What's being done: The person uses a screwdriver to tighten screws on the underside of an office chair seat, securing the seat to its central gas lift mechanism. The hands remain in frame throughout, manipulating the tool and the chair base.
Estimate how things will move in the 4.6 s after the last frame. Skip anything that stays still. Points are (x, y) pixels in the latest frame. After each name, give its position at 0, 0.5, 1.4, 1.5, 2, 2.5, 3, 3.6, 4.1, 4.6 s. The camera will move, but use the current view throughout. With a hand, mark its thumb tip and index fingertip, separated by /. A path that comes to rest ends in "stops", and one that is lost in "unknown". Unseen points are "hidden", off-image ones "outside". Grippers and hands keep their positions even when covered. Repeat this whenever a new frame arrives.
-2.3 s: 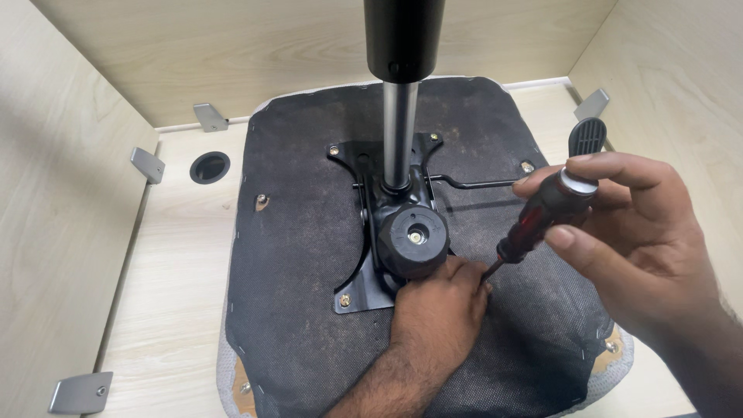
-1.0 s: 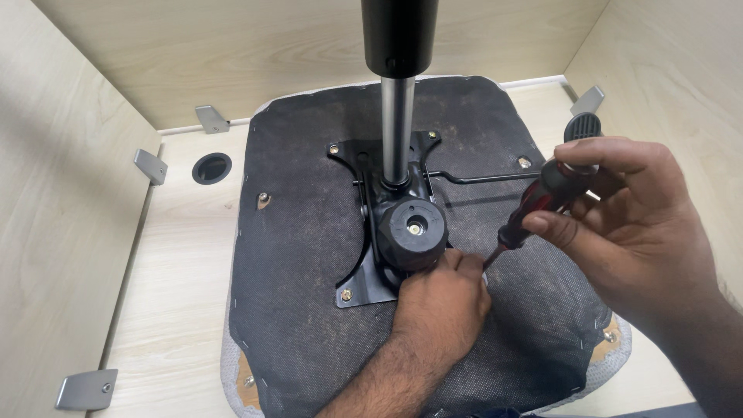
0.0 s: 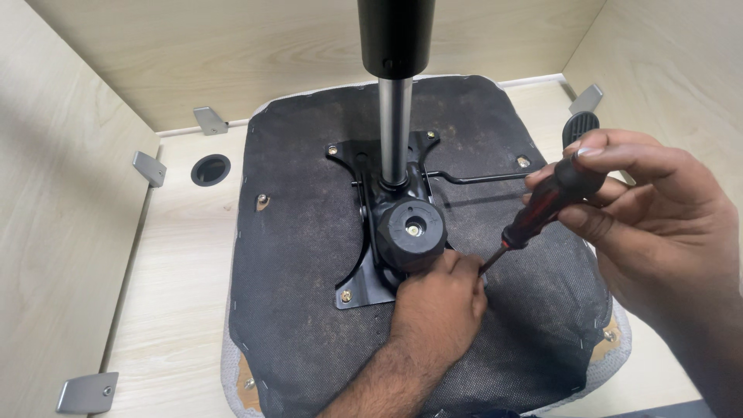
red and black screwdriver: (539, 210) (533, 210) (560, 229) (561, 232) (539, 231) (533, 228) (537, 219) (527, 217) (526, 222) (532, 219)
left hand: (481, 283)/(469, 266) (483, 286)/(470, 266) (481, 283)/(470, 264) (480, 286)/(471, 263) (476, 299)/(469, 273) (479, 288)/(463, 272) (480, 282)/(474, 263) (488, 272)/(487, 266) (493, 273)/(485, 264) (494, 277)/(481, 264)
right hand: (569, 218)/(585, 166) (560, 222)/(576, 169) (602, 249)/(621, 182) (589, 255)/(623, 184) (571, 242)/(600, 179) (553, 242)/(588, 178) (539, 225)/(596, 163) (537, 227)/(564, 156) (545, 222)/(568, 161) (540, 227)/(573, 164)

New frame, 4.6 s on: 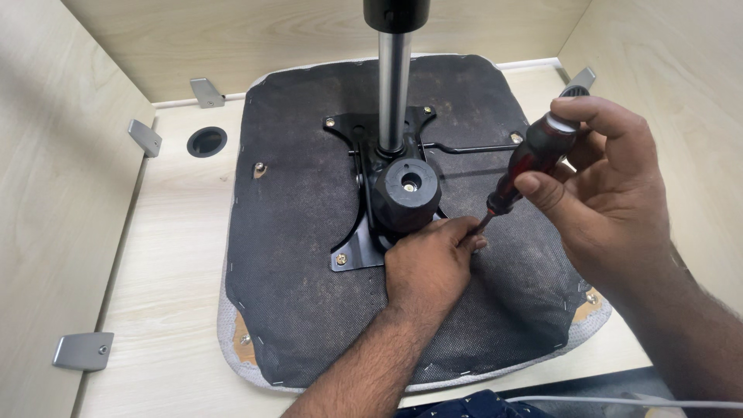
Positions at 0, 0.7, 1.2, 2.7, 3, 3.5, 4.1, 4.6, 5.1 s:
right hand: (527, 183)/(561, 119) (532, 184)/(560, 113) (521, 194)/(565, 115) (546, 184)/(548, 125) (533, 192)/(552, 125) (520, 202)/(535, 131) (532, 197)/(544, 133) (548, 180)/(554, 123) (547, 180)/(552, 123)

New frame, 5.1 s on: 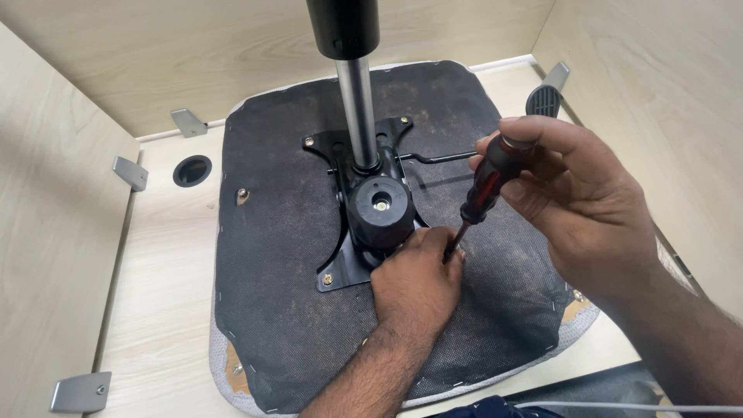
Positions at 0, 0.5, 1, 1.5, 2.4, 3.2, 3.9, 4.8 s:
right hand: (506, 189)/(502, 135) (507, 199)/(516, 140) (521, 191)/(530, 134) (516, 197)/(515, 148) (505, 195)/(531, 148) (511, 188)/(530, 137) (483, 194)/(519, 126) (512, 197)/(522, 130)

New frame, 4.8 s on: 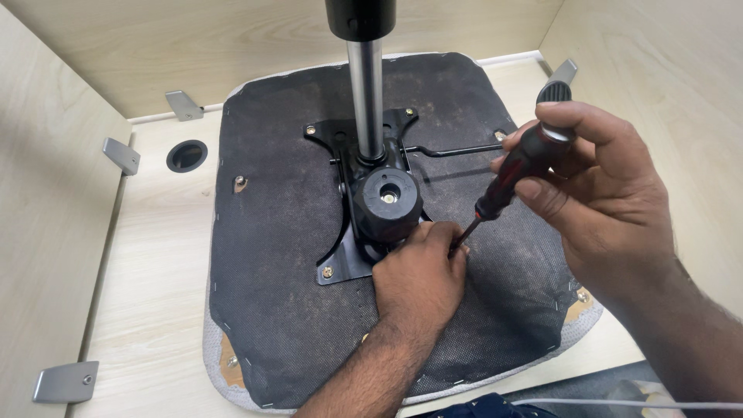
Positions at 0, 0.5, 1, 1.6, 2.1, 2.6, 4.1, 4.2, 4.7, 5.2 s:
right hand: (527, 191)/(543, 121) (512, 205)/(516, 136) (535, 188)/(531, 121) (533, 186)/(540, 119) (534, 179)/(542, 117) (536, 182)/(548, 119) (528, 184)/(560, 123) (536, 181)/(563, 117) (539, 176)/(572, 113) (513, 178)/(556, 117)

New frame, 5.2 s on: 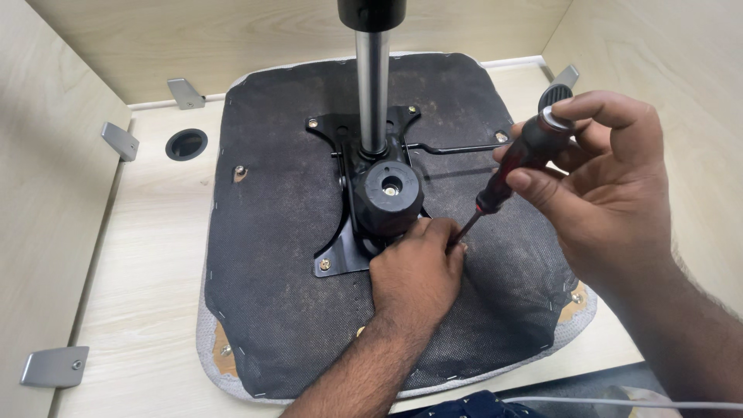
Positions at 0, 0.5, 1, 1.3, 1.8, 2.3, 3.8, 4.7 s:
right hand: (517, 174)/(562, 113) (513, 183)/(565, 114) (531, 179)/(556, 115) (530, 185)/(553, 119) (529, 183)/(562, 125) (530, 187)/(563, 122) (526, 178)/(551, 125) (513, 171)/(559, 113)

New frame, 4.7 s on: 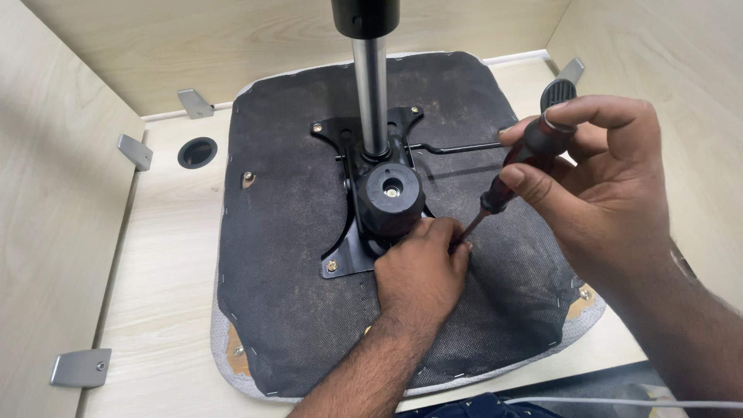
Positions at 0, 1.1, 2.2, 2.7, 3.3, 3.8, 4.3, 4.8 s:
right hand: (511, 170)/(555, 111) (537, 178)/(563, 127) (516, 170)/(552, 101) (522, 168)/(567, 112) (535, 170)/(570, 114) (525, 184)/(570, 123) (542, 177)/(565, 115) (528, 168)/(553, 109)

